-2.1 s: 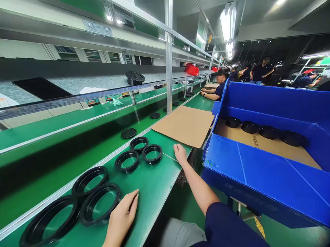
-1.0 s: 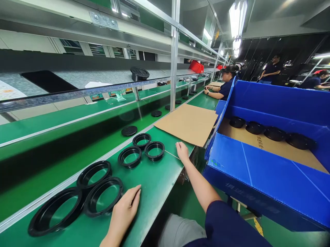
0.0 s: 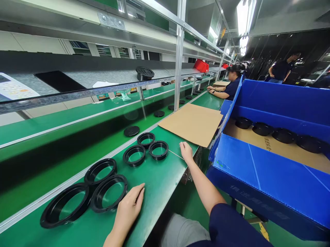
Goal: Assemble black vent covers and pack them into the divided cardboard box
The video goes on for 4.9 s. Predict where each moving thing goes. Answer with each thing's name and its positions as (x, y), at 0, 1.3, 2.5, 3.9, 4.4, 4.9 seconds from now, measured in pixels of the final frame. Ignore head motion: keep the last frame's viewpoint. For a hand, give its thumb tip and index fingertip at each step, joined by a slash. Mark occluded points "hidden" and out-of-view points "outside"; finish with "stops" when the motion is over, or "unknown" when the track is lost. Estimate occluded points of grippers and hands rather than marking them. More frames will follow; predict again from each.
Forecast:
right hand: (181, 143)/(179, 147) (181, 143)/(179, 147) (181, 143)/(179, 147) (181, 143)/(179, 147) (182, 143)/(180, 147) (139, 131)/(140, 133)

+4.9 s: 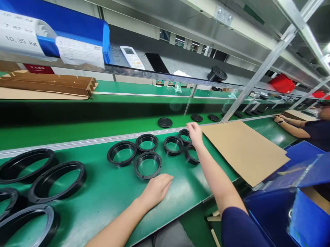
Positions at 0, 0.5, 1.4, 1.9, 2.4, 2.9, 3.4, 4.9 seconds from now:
black round vent cover: (165, 123) (158, 121) (146, 211) (131, 218) (142, 220) (142, 214) (143, 191) outside
black flanged plastic ring: (148, 165) (148, 165) (148, 165) (148, 165) (148, 165) (148, 165) (148, 165) outside
left hand: (170, 182)/(175, 179) (168, 184)/(174, 181) (124, 181)/(138, 184) (111, 228)/(128, 194) (121, 215)/(140, 195) (120, 205)/(142, 196) (122, 195)/(142, 185) outside
right hand: (187, 124)/(186, 126) (162, 111)/(163, 111) (165, 209)/(162, 193) (155, 223)/(155, 197) (159, 210)/(144, 204) (158, 217)/(145, 199) (136, 214)/(137, 171) outside/(102, 231)

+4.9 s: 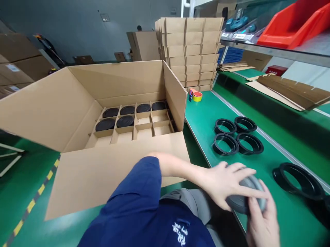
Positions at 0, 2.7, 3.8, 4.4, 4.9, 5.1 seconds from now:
black round vent cover: (245, 193) hidden (146, 117) stops
black round vent cover: hidden outside outside (327, 223) (297, 225) (299, 224)
right hand: (251, 197)/(259, 183) outside outside (286, 239)/(275, 226) (309, 238)/(281, 211) outside/(295, 218)

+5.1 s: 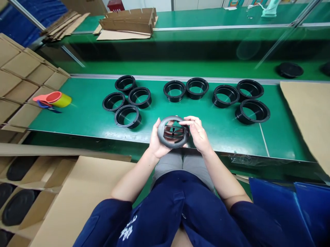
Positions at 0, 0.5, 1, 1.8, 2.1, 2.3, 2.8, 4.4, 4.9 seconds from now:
black round vent cover: (173, 132) (172, 129) (189, 117) (163, 120) (160, 119) (162, 122) (113, 171) hidden hidden
black round vent cover: (290, 70) (290, 70) (290, 70) (290, 70) (290, 70) (290, 70) (290, 70) (290, 70) (246, 81)
black flanged plastic ring: (175, 90) (175, 90) (173, 102) (170, 124) (170, 123) (174, 125) (149, 155) hidden hidden
right hand: (191, 125)/(179, 124) (173, 146)/(171, 126) (184, 129)/(194, 107) (165, 127)/(168, 107) (161, 117)/(162, 101) (180, 108)/(182, 102) (150, 142)/(150, 132) (205, 75)/(201, 76) unknown

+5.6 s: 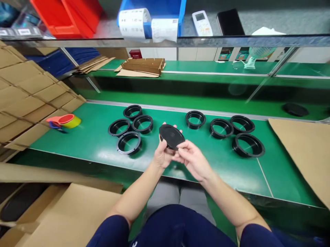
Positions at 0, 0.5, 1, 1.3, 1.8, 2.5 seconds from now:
black round vent cover: (172, 137) (168, 161) (172, 160) (171, 165) (178, 159) (172, 148)
black flanged plastic ring: (129, 143) (129, 143) (129, 143) (129, 143) (145, 145) (172, 153)
left hand: (167, 139)/(166, 124) (156, 149)/(171, 144) (158, 147)/(176, 146) (164, 152)/(180, 157) (134, 150)/(132, 142) (156, 153)/(159, 148)
right hand: (180, 151)/(179, 148) (177, 156)/(170, 152) (187, 161)/(175, 151) (164, 184)/(168, 152) (171, 172)/(175, 147) (168, 153)/(170, 135)

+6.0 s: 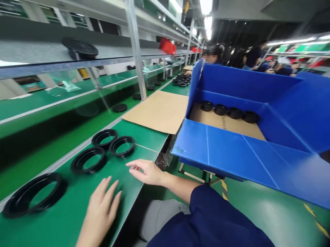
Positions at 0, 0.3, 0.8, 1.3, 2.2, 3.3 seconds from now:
bunch of black plastic rings: (228, 111) (228, 111) (228, 111) (228, 111) hidden (210, 111)
left hand: (120, 196)/(119, 180) (147, 183)/(148, 170) (145, 184)/(146, 171) (182, 164)/(189, 150) (214, 142)/(215, 124) (216, 145)/(216, 124)
right hand: (129, 174)/(125, 168) (157, 177)/(150, 168) (231, 141)/(229, 121) (224, 152)/(224, 133) unknown

